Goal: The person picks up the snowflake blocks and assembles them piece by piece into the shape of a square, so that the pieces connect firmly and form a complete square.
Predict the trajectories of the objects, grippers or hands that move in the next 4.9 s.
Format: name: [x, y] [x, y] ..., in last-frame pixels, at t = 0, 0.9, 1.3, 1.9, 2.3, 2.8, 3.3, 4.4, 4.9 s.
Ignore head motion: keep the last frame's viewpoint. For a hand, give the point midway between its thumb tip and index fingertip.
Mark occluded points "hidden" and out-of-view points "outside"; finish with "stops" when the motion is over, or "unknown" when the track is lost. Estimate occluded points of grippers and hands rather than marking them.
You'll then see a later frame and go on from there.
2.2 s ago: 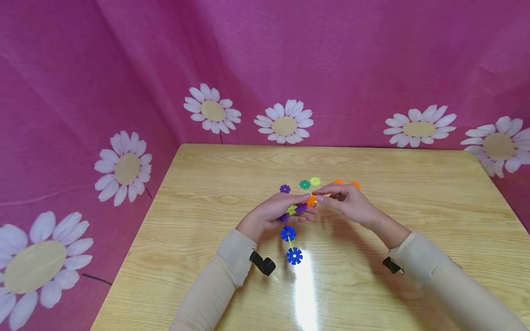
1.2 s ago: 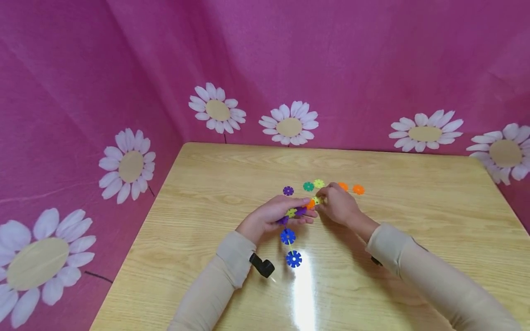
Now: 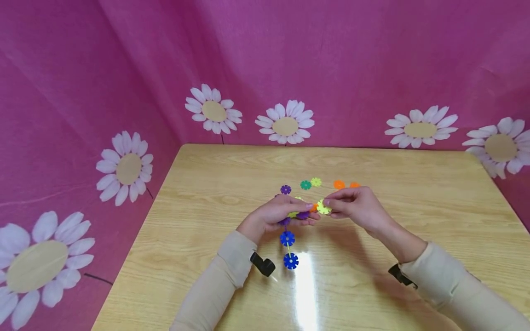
yellow snowflake block: [323, 208] [328, 208] [328, 207] [319, 204] [312, 201] [311, 202] [312, 200] [310, 194] [311, 195]
orange snowflake block: [354, 185] [354, 185] [354, 185] [354, 185] [354, 185] [354, 185] hidden [319, 196] [318, 198]
left hand: [317, 207] [321, 206] [319, 207] [321, 204] [314, 202] [312, 203] [314, 201] [307, 189] [311, 189]
right hand: [326, 201] [326, 197] [326, 197] [319, 193] [349, 179] [348, 187] [354, 193] [324, 195] [323, 200]

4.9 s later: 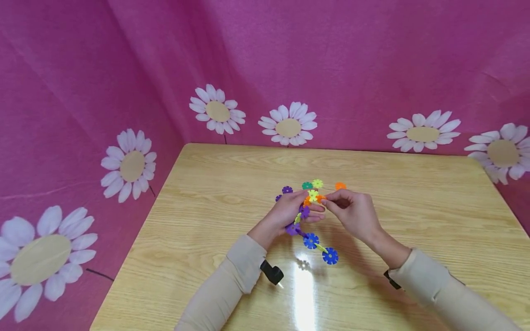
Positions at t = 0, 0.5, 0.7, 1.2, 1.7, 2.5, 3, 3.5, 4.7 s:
multicolored snowflake block assembly: [295, 228] [296, 228] [297, 230] [301, 233] [304, 240] [300, 244] [300, 242] [302, 238] [307, 245]
yellow snowflake block: [313, 196] [313, 194] [312, 196] [309, 197] [308, 204] [305, 210] [302, 207] [301, 204] hidden
orange snowflake block: [320, 199] [320, 196] [319, 198] [317, 195] [316, 201] [313, 207] [310, 204] [309, 200] [314, 207]
yellow snowflake block: [318, 184] [318, 184] [318, 184] [318, 184] [318, 184] [318, 184] [319, 185] [321, 198] [321, 207]
left hand: [313, 190] [311, 190] [312, 190] [317, 191] [324, 197] [317, 202] [314, 197] [313, 193] [320, 203]
right hand: [325, 201] [323, 199] [323, 200] [321, 197] [320, 198] [319, 181] [321, 184] [326, 193] [323, 203]

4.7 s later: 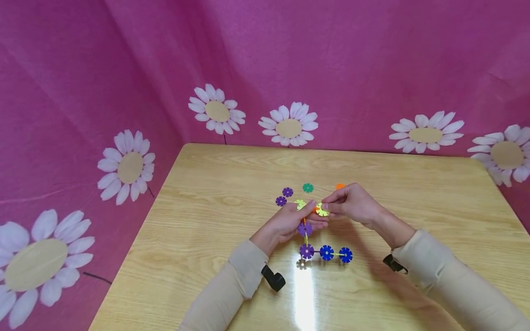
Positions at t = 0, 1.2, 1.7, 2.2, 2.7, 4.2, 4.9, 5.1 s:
multicolored snowflake block assembly: [307, 248] [300, 250] [298, 247] [300, 242] [299, 242] [301, 243] [303, 255] [301, 254]
orange snowflake block: [315, 210] [309, 211] [305, 208] [307, 204] [307, 203] [308, 205] [302, 215] [301, 216]
yellow snowflake block: [322, 210] [317, 210] [313, 207] [314, 202] [314, 202] [317, 203] [312, 214] [311, 216]
purple snowflake block: [287, 192] [288, 194] [295, 177] [327, 194] [328, 199] [327, 201] [320, 207] [320, 207]
left hand: [321, 205] [314, 206] [310, 202] [312, 198] [312, 199] [315, 200] [323, 202] [323, 204]
right hand: [324, 205] [287, 195] [298, 179] [331, 194] [332, 201] [330, 203] [323, 205] [322, 205]

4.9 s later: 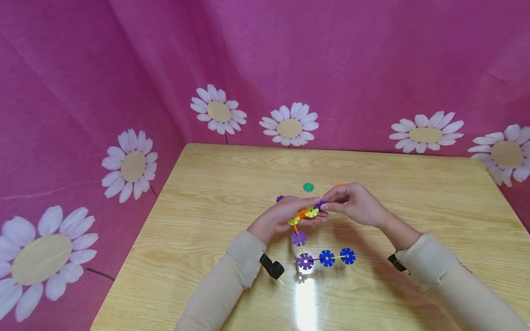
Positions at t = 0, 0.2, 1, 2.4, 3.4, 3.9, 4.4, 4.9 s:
multicolored snowflake block assembly: [303, 253] [301, 253] [297, 257] [300, 255] [295, 254] [319, 250] stops
yellow snowflake block: [295, 221] [294, 221] [289, 226] [292, 224] [290, 225] [300, 236] [300, 245] [296, 244]
orange snowflake block: [302, 214] [301, 215] [297, 219] [300, 218] [304, 224] [306, 227] [303, 235] [297, 234]
yellow snowflake block: [311, 212] [311, 214] [306, 218] [309, 216] [307, 218] [312, 219] [306, 224] [299, 223]
purple snowflake block: [320, 205] [320, 206] [317, 211] [319, 211] [318, 213] [312, 214] [306, 215] [298, 214]
orange snowflake block: hidden hidden [341, 188] [327, 206] [325, 208] [321, 202] [310, 205] [302, 204]
left hand: [323, 201] [323, 203] [318, 209] [322, 207] [322, 206] [325, 201] [316, 202] [306, 202]
right hand: [323, 204] [322, 204] [341, 187] [330, 202] [327, 203] [319, 196] [310, 188] [307, 188]

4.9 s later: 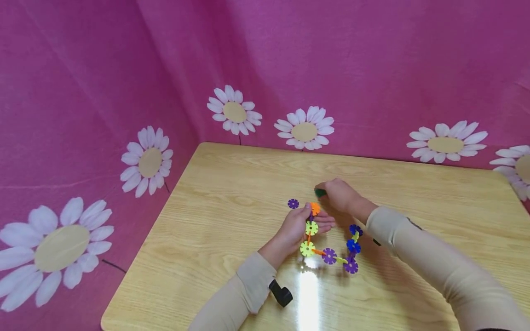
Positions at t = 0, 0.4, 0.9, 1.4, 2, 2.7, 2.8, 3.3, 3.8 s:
green snowflake block: [320, 192] [325, 188] [325, 202] [326, 204] [325, 204] [327, 216] [325, 217] [320, 211] [319, 209]
yellow snowflake block: hidden hidden hidden hidden hidden hidden hidden [314, 200] [336, 191]
right hand: [320, 192] [326, 189] [329, 202] [330, 205] [327, 204] [306, 202] [305, 204] [313, 201] [335, 191]

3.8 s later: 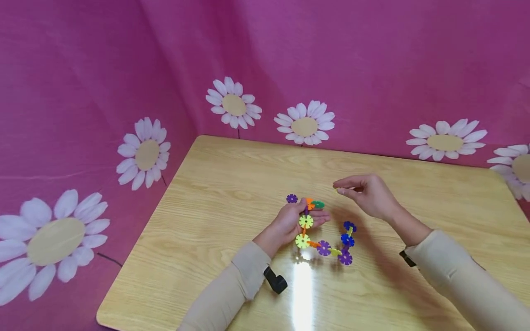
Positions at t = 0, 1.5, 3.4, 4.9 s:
yellow snowflake block: [336, 188] [336, 206] [319, 206] [328, 201]
purple snowflake block: [291, 199] [291, 199] hidden [339, 200]
right hand: [335, 187] [340, 201] [303, 200] [339, 201]

